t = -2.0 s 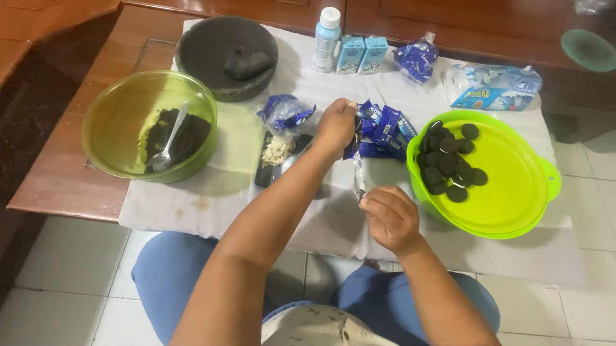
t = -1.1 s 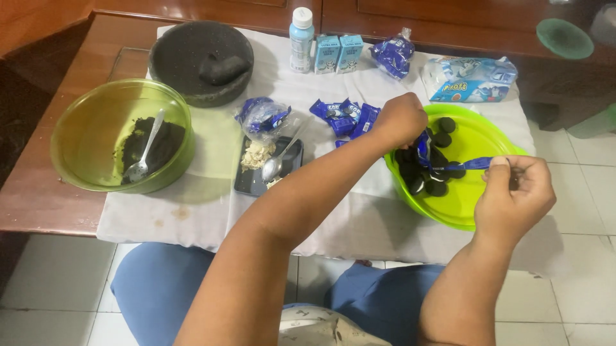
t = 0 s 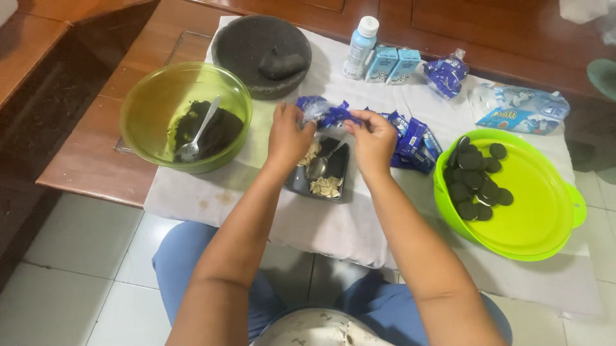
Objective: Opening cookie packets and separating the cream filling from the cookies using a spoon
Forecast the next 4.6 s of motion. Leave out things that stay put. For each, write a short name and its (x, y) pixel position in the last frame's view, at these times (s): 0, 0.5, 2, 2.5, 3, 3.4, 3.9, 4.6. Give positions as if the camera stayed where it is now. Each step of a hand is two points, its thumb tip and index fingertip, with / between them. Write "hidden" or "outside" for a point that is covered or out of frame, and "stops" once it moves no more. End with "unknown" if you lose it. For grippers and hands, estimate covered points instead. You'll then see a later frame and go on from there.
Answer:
blue Oreo packet: (339, 115) (322, 101) hidden hidden hidden hidden hidden hidden
blue Oreo packet: hidden (380, 117) (383, 121) (377, 116) (384, 146) (376, 184) (374, 180) (368, 146)
left hand: (315, 127)/(301, 121) (300, 111)/(303, 105) (329, 142)/(321, 126) (335, 142)/(329, 131) (377, 153)/(374, 145) (378, 166)/(379, 154) (384, 156)/(387, 161) (361, 113)/(370, 118)
right hand: (354, 124)/(352, 113) (297, 149)/(303, 119) (375, 126)/(373, 107) (386, 110)/(379, 102) (393, 144)/(392, 134) (388, 152)/(384, 159) (387, 157)/(389, 160) (386, 199)/(385, 201)

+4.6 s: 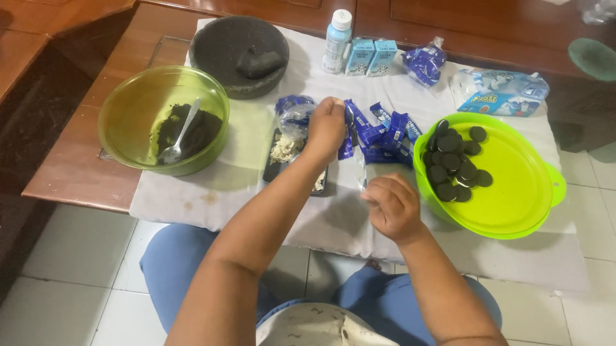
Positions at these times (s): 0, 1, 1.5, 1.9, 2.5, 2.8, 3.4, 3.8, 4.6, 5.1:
blue Oreo packet: (346, 137) (457, 153) (476, 160) (408, 171) (319, 115) (298, 113) hidden hidden hidden hidden
blue Oreo packet: (357, 117) (357, 117) (357, 117) (357, 117) (357, 117) (357, 117) (357, 117) (357, 117) (349, 111) (349, 137)
clear plastic bag of blue wrappers: (296, 114) (296, 114) (296, 114) (296, 114) (295, 110) (302, 101) (289, 104) (294, 109) (304, 113) (304, 113)
left hand: (339, 106)/(349, 110) (453, 116)/(445, 118) (490, 120)/(497, 110) (433, 139)/(442, 123) (292, 124)/(280, 125) (288, 117)/(290, 118) (274, 114)/(274, 108) (282, 123)/(266, 103) (316, 146)/(310, 136) (341, 131)/(343, 125)
right hand: (363, 188)/(363, 190) (503, 172)/(504, 175) (523, 167)/(524, 170) (420, 158)/(426, 158) (326, 114)/(330, 111) (299, 128)/(287, 121) (288, 137)/(289, 121) (363, 144)/(369, 129) (349, 126)/(360, 103) (340, 156)/(361, 128)

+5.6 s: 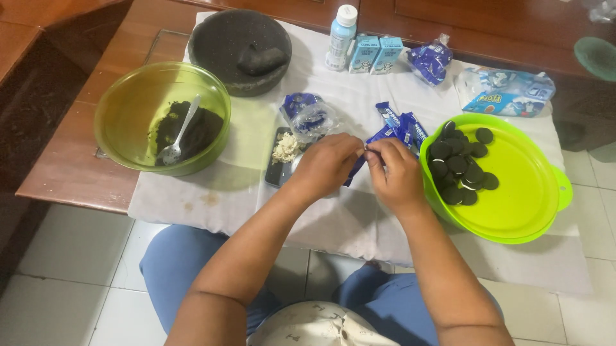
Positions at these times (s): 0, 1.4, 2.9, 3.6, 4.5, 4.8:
blue Oreo packet: (354, 167) (486, 152) (419, 177) (330, 120) (303, 107) hidden
clear plastic bag of blue wrappers: (308, 114) (308, 114) (308, 114) (300, 109) (309, 101) (298, 107)
left hand: (355, 152)/(361, 151) (468, 121)/(460, 132) (423, 149)/(451, 134) (304, 129)/(291, 121) (297, 117)/(298, 113) (290, 114)/(289, 115)
right hand: (367, 152)/(367, 149) (578, 188)/(577, 187) (407, 172)/(421, 152) (345, 117)/(345, 121) (302, 149)/(311, 111) (305, 147)/(309, 118)

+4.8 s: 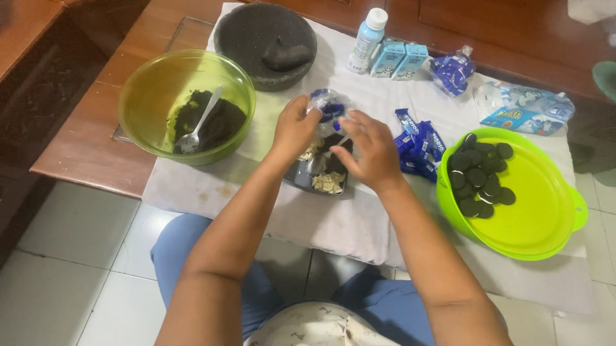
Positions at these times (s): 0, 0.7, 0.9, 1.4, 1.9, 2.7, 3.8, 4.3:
blue Oreo packet: (402, 144) (395, 148) (393, 150) (383, 142) (389, 172) (390, 176) (424, 144) (520, 168)
left hand: (319, 114)/(317, 115) (363, 143)/(359, 129) (390, 167)/(391, 151) (383, 144)/(383, 151) (386, 169)/(390, 171) (385, 163)/(393, 160) (410, 112)/(412, 118) (499, 141)/(492, 151)
right hand: (331, 149)/(339, 119) (383, 151)/(393, 140) (391, 148)/(398, 140) (383, 170)/(379, 162) (406, 157)/(406, 154) (395, 164)/(398, 152) (458, 190)/(450, 192) outside

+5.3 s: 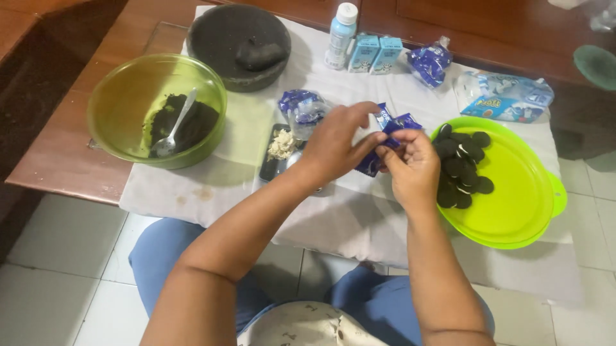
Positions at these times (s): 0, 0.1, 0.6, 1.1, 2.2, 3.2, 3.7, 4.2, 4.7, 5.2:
blue Oreo packet: (376, 157) (370, 141) (309, 109) (318, 107) hidden hidden hidden hidden hidden hidden
blue Oreo packet: (383, 116) (383, 116) (383, 116) (383, 116) (368, 122) (360, 124) (354, 158) (357, 184) (353, 128) (412, 150)
left hand: (380, 137)/(377, 108) (336, 128)/(322, 94) (292, 113)/(291, 117) (298, 128)/(306, 120) (293, 126)/(278, 106) (340, 137)/(341, 120) (357, 141)/(362, 138) (370, 152)/(372, 160) (342, 97)/(353, 105) (417, 109)/(415, 114)
right hand: (380, 148)/(392, 137) (374, 136)/(398, 112) (322, 118)/(314, 110) (293, 126)/(299, 117) (369, 133)/(380, 114) (369, 125)/(367, 119) (373, 151)/(372, 141) (375, 155)/(374, 158) (366, 217)/(364, 215) (456, 170)/(456, 171)

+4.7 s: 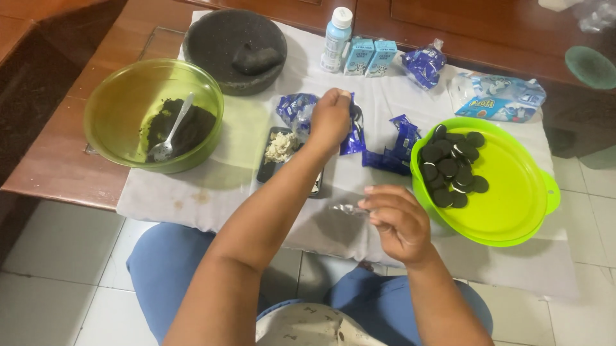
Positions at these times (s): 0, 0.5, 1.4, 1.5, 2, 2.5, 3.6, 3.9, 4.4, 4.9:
blue Oreo packet: (353, 128) (413, 148) (483, 157) (490, 153) (504, 158) (372, 170) (321, 108) hidden hidden hidden
clear plastic bag of blue wrappers: (298, 112) (298, 112) (298, 112) (298, 112) (298, 112) (298, 112) (314, 100) (311, 105) (309, 114) (312, 113)
left hand: (343, 97)/(354, 105) (417, 108)/(415, 112) (470, 124)/(470, 136) (467, 124)/(469, 132) (486, 131)/(481, 124) (376, 151)/(376, 128) (315, 123)/(316, 114) (303, 116)/(305, 111) (293, 125)/(290, 121) (297, 116)/(273, 91)
right hand: (370, 215)/(367, 213) (457, 168)/(457, 168) (483, 183)/(488, 181) (482, 185)/(488, 181) (506, 169)/(514, 170) (378, 161)/(381, 144) (311, 125)/(314, 126) (316, 122)/(300, 119) (359, 131)/(369, 118) (377, 148)/(391, 132)

